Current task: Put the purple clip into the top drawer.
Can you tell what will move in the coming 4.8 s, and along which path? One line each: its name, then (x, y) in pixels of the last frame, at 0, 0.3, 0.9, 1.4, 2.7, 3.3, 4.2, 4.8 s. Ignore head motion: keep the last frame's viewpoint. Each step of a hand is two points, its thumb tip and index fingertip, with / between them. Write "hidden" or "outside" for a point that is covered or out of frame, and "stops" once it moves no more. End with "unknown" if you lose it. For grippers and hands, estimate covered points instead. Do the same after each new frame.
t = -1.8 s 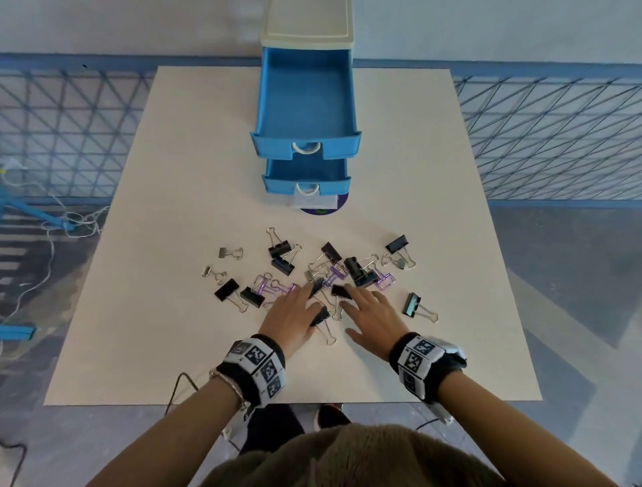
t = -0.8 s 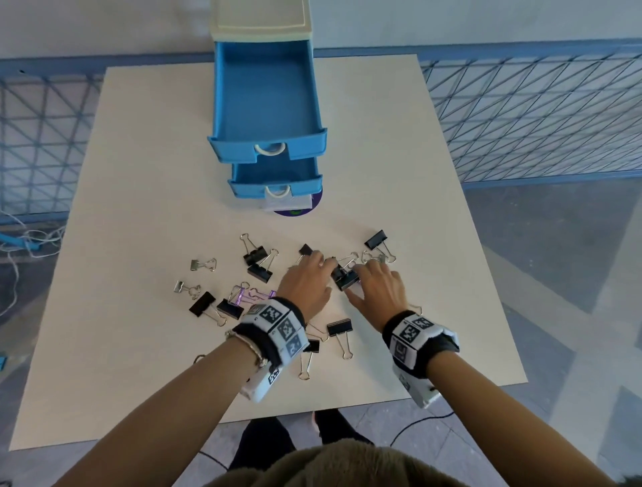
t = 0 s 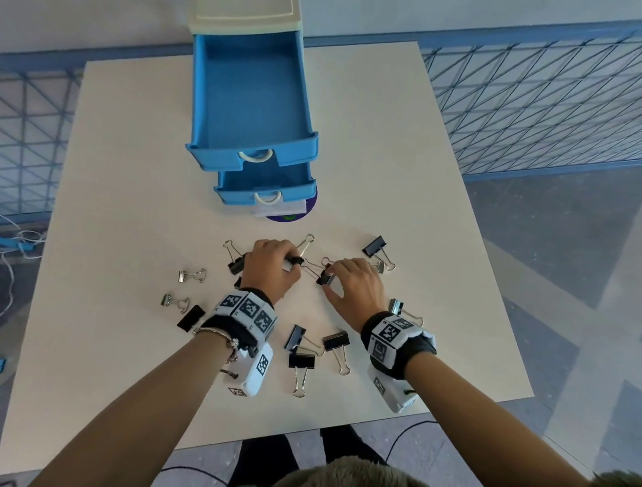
black binder clip: (238, 264) (238, 264) (238, 264) (238, 264) (237, 260) (227, 252) (221, 256) hidden
black binder clip: (249, 283) (249, 283) (249, 283) (249, 283) (249, 283) (249, 283) (243, 269) (285, 342)
black binder clip: (287, 269) (287, 269) (287, 269) (287, 269) (259, 256) (264, 246) (266, 249) (335, 308)
black binder clip: (295, 259) (311, 304) (319, 337) (319, 337) hidden hidden hidden hidden
black binder clip: (325, 278) (346, 313) (359, 347) stops
black binder clip: (396, 307) (396, 307) (394, 312) (395, 315) (291, 338) (291, 338) (291, 338) hidden
left hand: (297, 263)/(296, 254) (316, 312)/(316, 302) (356, 272)/(372, 256) (363, 249)/(375, 242) (230, 288)/(238, 256) (231, 279)/(243, 255) (223, 273)/(237, 259) (277, 344)/(287, 329)
right hand: (326, 294)/(331, 283) (346, 324)/(349, 315) (394, 334)/(394, 306) (397, 332)/(393, 308) (271, 261)/(261, 238) (277, 249)/(271, 238) (274, 251)/(264, 241) (337, 319)/(322, 295)

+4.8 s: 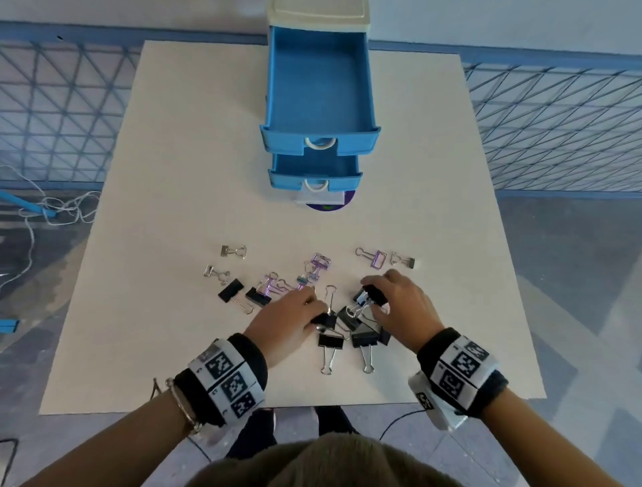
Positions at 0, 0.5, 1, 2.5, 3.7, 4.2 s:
black binder clip: (232, 291) (232, 291) (232, 291) (202, 295) (298, 333) hidden
black binder clip: (258, 297) (258, 297) (258, 297) (238, 289) (339, 350) hidden
black binder clip: (325, 319) (332, 342) (333, 343) hidden hidden hidden
black binder clip: (331, 341) (327, 366) (328, 377) hidden hidden hidden
purple binder clip: (270, 285) (270, 285) (270, 285) (248, 269) (252, 264) (252, 264)
left hand: (318, 320)/(327, 308) (288, 391)/(318, 359) (282, 357)/(302, 322) (194, 304)/(193, 293) (292, 338)/(294, 325) (326, 358)/(321, 306)
right hand: (374, 304)/(361, 281) (373, 359)/(356, 339) (358, 352)/(351, 327) (259, 297)/(240, 282) (345, 378)/(333, 344) (316, 382)/(347, 309)

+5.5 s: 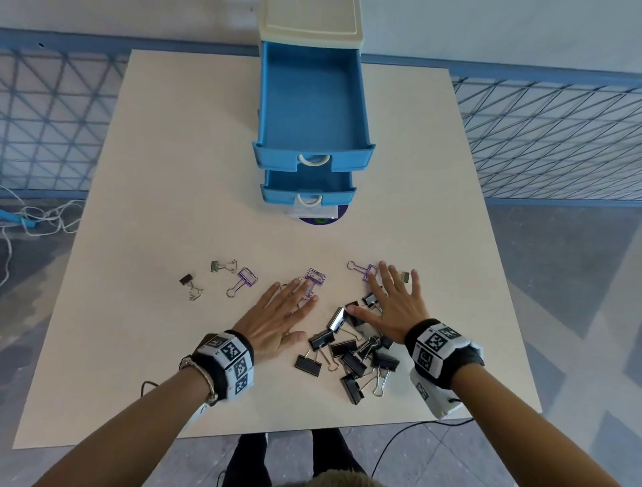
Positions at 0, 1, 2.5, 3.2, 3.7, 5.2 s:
purple binder clip: (244, 280) (201, 281) (189, 281) (189, 281) (189, 281) (195, 273)
purple binder clip: (304, 295) (224, 289) hidden hidden hidden hidden
purple binder clip: (314, 278) (231, 276) hidden hidden hidden hidden
purple binder clip: (366, 271) (265, 283) (223, 302) hidden hidden hidden
small silver binder clip: (223, 266) (223, 266) (223, 266) (223, 266) (223, 266) (203, 259)
small silver binder clip: (404, 276) (404, 276) (252, 291) hidden hidden hidden
left hand: (306, 327)/(312, 292) (238, 322)/(233, 283) (203, 324)/(205, 314) (194, 346)/(208, 311) (162, 341)/(178, 329) (178, 308)/(183, 296)
right hand: (353, 308)/(367, 268) (288, 295)/(311, 254) (226, 336)/(238, 291) (223, 375)/(227, 316) (249, 347)/(244, 304) (201, 264)/(205, 271)

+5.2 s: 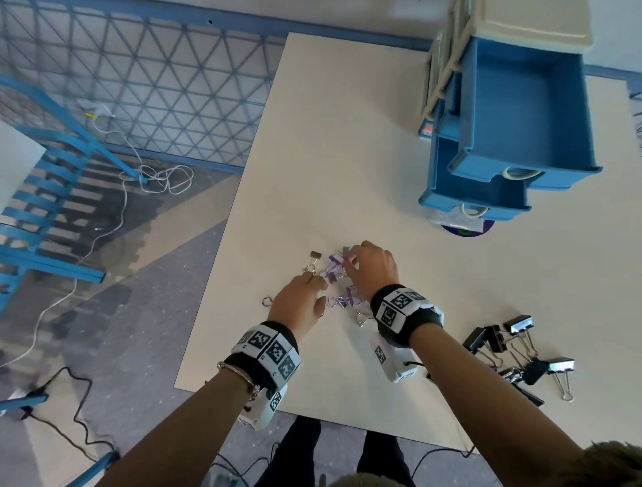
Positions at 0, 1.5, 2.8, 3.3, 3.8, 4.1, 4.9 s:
purple binder clip: (335, 263) (286, 287) (286, 287) (286, 287) (286, 287) (285, 284) (307, 269)
purple binder clip: hidden (294, 330) (286, 311) (286, 311) (286, 311) (301, 313) (310, 308)
small silver binder clip: (347, 251) (354, 254) (381, 251) (383, 260) (384, 268) stops
small silver binder clip: (314, 260) (314, 260) (359, 278) (363, 287) (366, 296) stops
small silver binder clip: hidden (376, 298) hidden hidden (386, 299) (388, 302) (395, 312)
small silver binder clip: hidden (370, 318) hidden (378, 306) (367, 317) stops
left hand: (323, 294)/(324, 284) (272, 337)/(279, 319) (353, 283)/(362, 256) (364, 287)/(379, 251) (352, 286)/(361, 255) (298, 325)/(301, 280) (314, 304)/(308, 287)
right hand: (350, 257)/(349, 263) (308, 337)/(303, 316) (372, 311)/(379, 263) (381, 317)/(382, 266) (378, 310)/(378, 276) (336, 332)/(333, 296) (326, 328)/(321, 287)

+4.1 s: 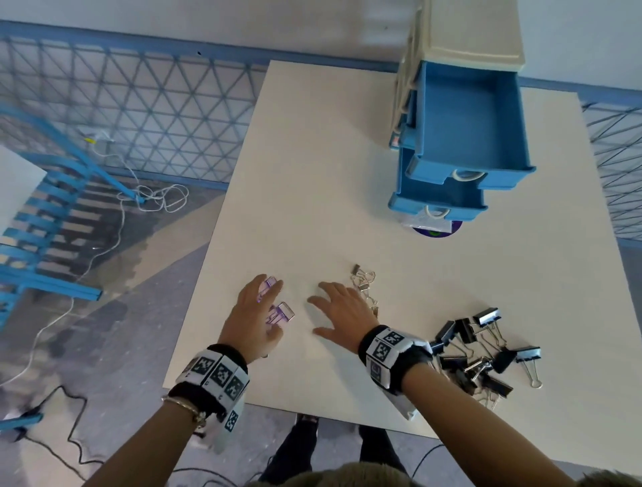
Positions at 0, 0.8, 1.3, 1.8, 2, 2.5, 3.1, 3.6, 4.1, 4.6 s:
purple binder clip: (268, 287) (289, 273) (287, 273) (286, 274) (286, 274) (286, 274) (286, 274) (286, 274) (286, 274) hidden
purple binder clip: (282, 313) (291, 309) hidden hidden hidden (299, 300) stops
left hand: (278, 324)/(281, 281) (293, 303)/(289, 289) (328, 301)/(313, 268) unknown
right hand: (314, 328)/(311, 295) (306, 326)/(300, 287) (470, 344)/(469, 326) unknown

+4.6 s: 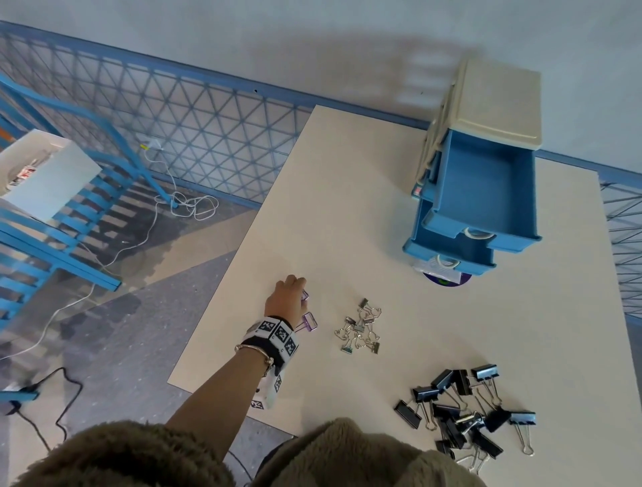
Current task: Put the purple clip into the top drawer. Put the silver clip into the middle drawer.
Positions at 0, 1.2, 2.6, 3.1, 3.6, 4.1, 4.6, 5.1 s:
blue top drawer: (485, 191) (485, 191) hidden hidden hidden hidden hidden (485, 149)
purple binder clip: (307, 322) hidden (442, 198) (442, 198) (442, 198) hidden hidden hidden

